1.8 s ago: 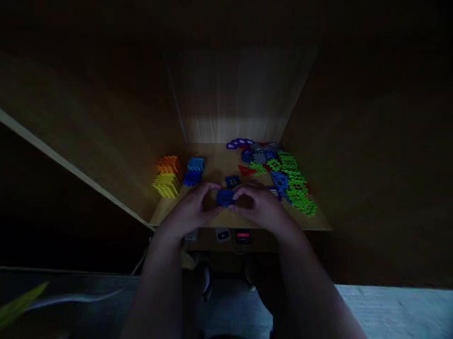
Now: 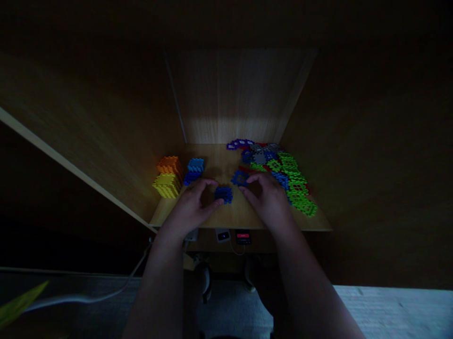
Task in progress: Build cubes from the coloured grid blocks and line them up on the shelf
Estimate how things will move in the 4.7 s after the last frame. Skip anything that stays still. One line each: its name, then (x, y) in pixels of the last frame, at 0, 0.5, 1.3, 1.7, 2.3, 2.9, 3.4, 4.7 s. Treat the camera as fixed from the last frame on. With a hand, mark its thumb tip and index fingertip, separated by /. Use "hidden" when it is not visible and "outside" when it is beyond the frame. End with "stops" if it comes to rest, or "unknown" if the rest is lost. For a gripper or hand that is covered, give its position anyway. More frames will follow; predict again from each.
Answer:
blue square grid tile: (240, 178) (232, 180) (225, 199) (226, 190) (223, 192) stops
left hand: (221, 199)/(217, 184) (230, 187)/(226, 185) (224, 189)/(224, 182) (221, 201)/(216, 184) stops
right hand: (243, 187)/(247, 184) (236, 200)/(235, 195) (231, 213)/(236, 205) (233, 196)/(237, 189) (230, 201)/(232, 192) (229, 203)/(229, 190) stops

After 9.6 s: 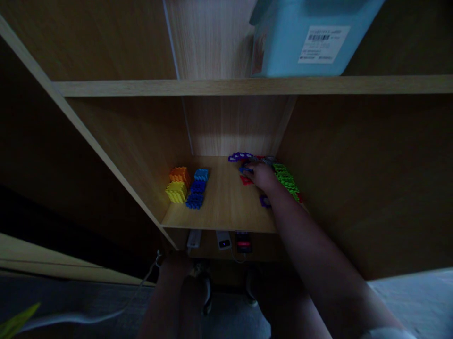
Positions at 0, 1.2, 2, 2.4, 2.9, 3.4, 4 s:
blue square grid tile: hidden (255, 156) (246, 187) (243, 192) (234, 202) (222, 197) (231, 187)
blue square grid tile: hidden (246, 157) (223, 191) (229, 207) (235, 213) (220, 207) (216, 213)
left hand: (187, 260)/(184, 263) (225, 275)/(219, 289) (225, 192)/(222, 193) (227, 203)/(231, 202) (236, 207)/(236, 214) (218, 193)/(222, 206) (214, 197)/(220, 210)
right hand: (244, 172)/(244, 171) (249, 156)/(255, 157) (238, 190)/(243, 191) (242, 190)/(242, 190) (234, 196)/(235, 194) (226, 208)/(228, 195) (235, 197)/(244, 189)

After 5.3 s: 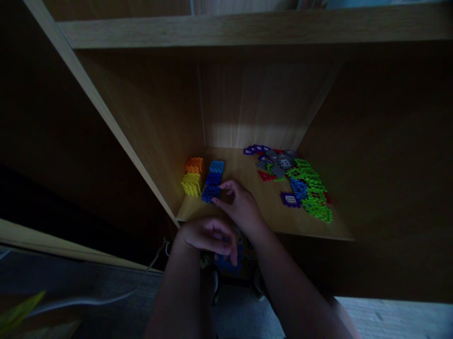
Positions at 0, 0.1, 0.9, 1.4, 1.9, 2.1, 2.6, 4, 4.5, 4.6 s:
blue square grid tile: (229, 259) (229, 259) (231, 199) (218, 191) (217, 187) (212, 190) stops
left hand: (232, 254)/(232, 267) (233, 255)/(233, 266) (227, 197)/(230, 193) (212, 186)/(218, 184) (206, 189)/(207, 208) (252, 286)/(237, 295) (251, 276)/(247, 278) (251, 276)/(251, 275) stops
right hand: (214, 199)/(220, 189) (214, 200)/(220, 190) (233, 187)/(233, 186) (225, 198)/(226, 188) (220, 192)/(229, 189) (215, 194)/(223, 191) (214, 199)/(221, 195) (214, 200)/(219, 189) stops

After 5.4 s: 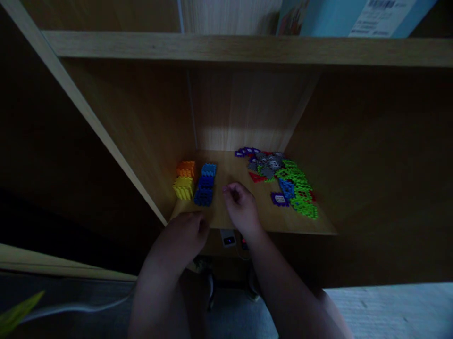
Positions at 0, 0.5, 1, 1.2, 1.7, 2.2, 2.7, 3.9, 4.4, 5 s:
green square grid tile: hidden hidden hidden hidden hidden hidden (312, 206) (293, 214) (284, 216) (251, 198)
left hand: (205, 221)/(206, 230) (203, 218)/(207, 218) (205, 217)/(208, 216) (206, 215)/(209, 216) (216, 213)/(216, 220) (245, 210)/(240, 220) (252, 202)/(249, 199) (250, 208)/(249, 201) (248, 215)/(249, 207) (243, 210)/(245, 199)
right hand: (224, 187)/(224, 194) (225, 188)/(224, 195) (224, 189)/(223, 195) (223, 188)/(223, 196) (276, 187)/(274, 186) unknown

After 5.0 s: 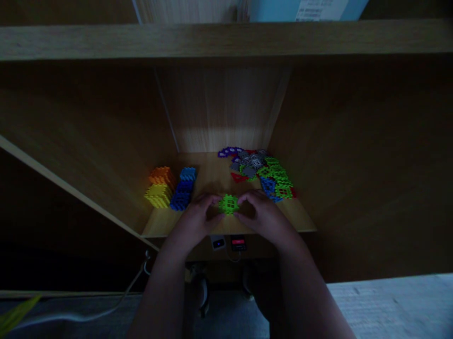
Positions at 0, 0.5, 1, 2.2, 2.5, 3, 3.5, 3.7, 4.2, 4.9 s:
green square grid tile: hidden hidden (284, 192) (281, 191) (283, 192) (278, 185) (231, 214) (224, 202) (221, 207) (230, 201)
left hand: (222, 215)/(224, 203) (216, 213)/(220, 207) (217, 214)/(222, 209) (217, 216)/(221, 211) (218, 216)/(222, 211) (216, 210)/(219, 208) (222, 203)/(225, 195) (217, 201)/(218, 195) (218, 201)/(219, 198) (223, 214)/(217, 191)
right hand: (238, 213)/(239, 206) (234, 213)/(234, 204) (232, 216)/(233, 205) (278, 198)/(274, 189) (290, 200)/(284, 195) (283, 189)/(281, 188) (229, 214)/(221, 211) (228, 219)/(219, 218) (229, 221)/(226, 215) (237, 210)/(243, 207)

